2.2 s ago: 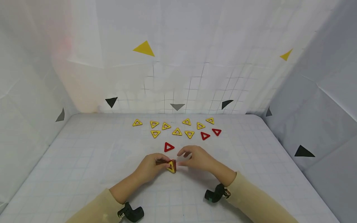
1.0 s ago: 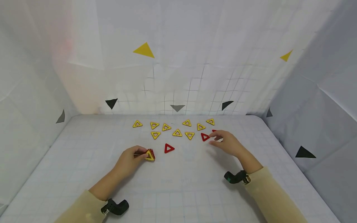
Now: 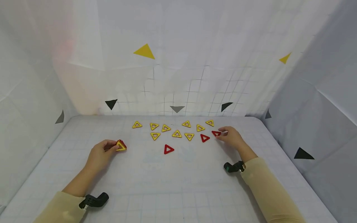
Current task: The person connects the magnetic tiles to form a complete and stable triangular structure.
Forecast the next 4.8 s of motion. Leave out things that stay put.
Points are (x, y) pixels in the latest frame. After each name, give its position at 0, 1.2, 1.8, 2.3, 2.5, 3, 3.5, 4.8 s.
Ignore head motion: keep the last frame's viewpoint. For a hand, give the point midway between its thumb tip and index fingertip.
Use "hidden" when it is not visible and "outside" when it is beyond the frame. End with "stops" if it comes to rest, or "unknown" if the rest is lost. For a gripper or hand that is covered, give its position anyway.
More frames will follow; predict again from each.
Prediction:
red and yellow tile pyramid: (121, 146) (106, 145) stops
yellow triangular tile: (137, 125) (137, 125) (137, 125) (137, 125) (137, 125) (137, 125) (137, 124) (139, 133)
left hand: (121, 145) (107, 144) (107, 142) (115, 132) (123, 129) (139, 124) (141, 123) (145, 132)
right hand: (221, 134) (220, 135) (220, 136) (221, 137) (220, 137) (220, 137) (220, 138) (220, 141)

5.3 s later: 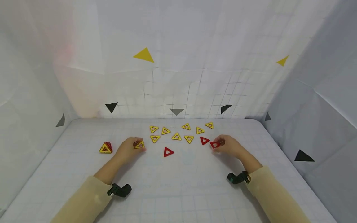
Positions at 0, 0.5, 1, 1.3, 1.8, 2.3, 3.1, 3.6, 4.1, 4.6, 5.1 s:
red triangular tile: (214, 144) (207, 150) (198, 158) (193, 162) (188, 166) (188, 167) (183, 170) stops
yellow triangular tile: (140, 146) (147, 155) (159, 166) (164, 170) (166, 169) (167, 171) (171, 172) (173, 172) stops
left hand: (148, 145) (155, 156) (166, 168) (172, 171) (174, 172) (171, 172) (175, 174) stops
right hand: (217, 147) (210, 152) (200, 161) (195, 165) (190, 169) (190, 169) (187, 172) stops

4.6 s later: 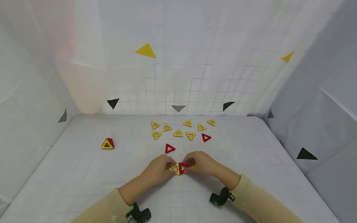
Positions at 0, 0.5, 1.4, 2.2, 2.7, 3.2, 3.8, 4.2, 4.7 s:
yellow triangular tile: (157, 135) (157, 135) (157, 135) (157, 135) (155, 142) (154, 148) (152, 151) (152, 151) (153, 155)
left hand: (179, 171) (179, 169) (162, 140) (159, 135) (157, 142) (156, 147) (156, 151) (157, 152) (158, 156)

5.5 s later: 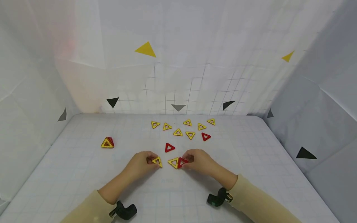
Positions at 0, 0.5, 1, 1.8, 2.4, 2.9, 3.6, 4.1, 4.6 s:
red triangular tile: (182, 162) (181, 162) (180, 162) (179, 162) (178, 162) (177, 161) (175, 161) (173, 161) (172, 161)
yellow triangular tile: (158, 162) (163, 164) (165, 164) (166, 163) (167, 162) (167, 162) stops
left hand: (162, 163) (168, 166) (170, 166) (170, 166) (171, 163) (172, 162) stops
right hand: (186, 165) (185, 164) (184, 164) (183, 164) (183, 164) (181, 162) (179, 161) stops

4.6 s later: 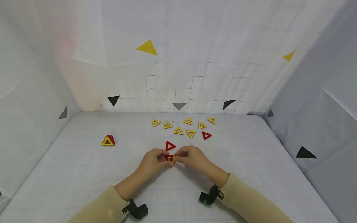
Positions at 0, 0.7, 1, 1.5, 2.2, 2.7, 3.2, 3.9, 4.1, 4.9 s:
yellow triangular tile: (191, 133) (191, 133) (191, 133) (191, 133) (191, 133) (191, 133) (190, 135) (190, 140) stops
right hand: (178, 159) (178, 159) (178, 160) (181, 157) (193, 137) (195, 135) (194, 136) (193, 141) stops

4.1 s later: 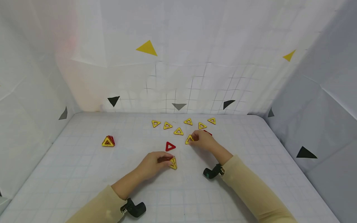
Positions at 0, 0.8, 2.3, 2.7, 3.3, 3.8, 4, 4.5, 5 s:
yellow triangular tile: (190, 140) (188, 142) (191, 152) (187, 158) (182, 161) (181, 161) (181, 161) (179, 161) (177, 161)
right hand: (194, 141) (192, 141) (192, 152) (188, 159) (184, 162) (183, 162) stops

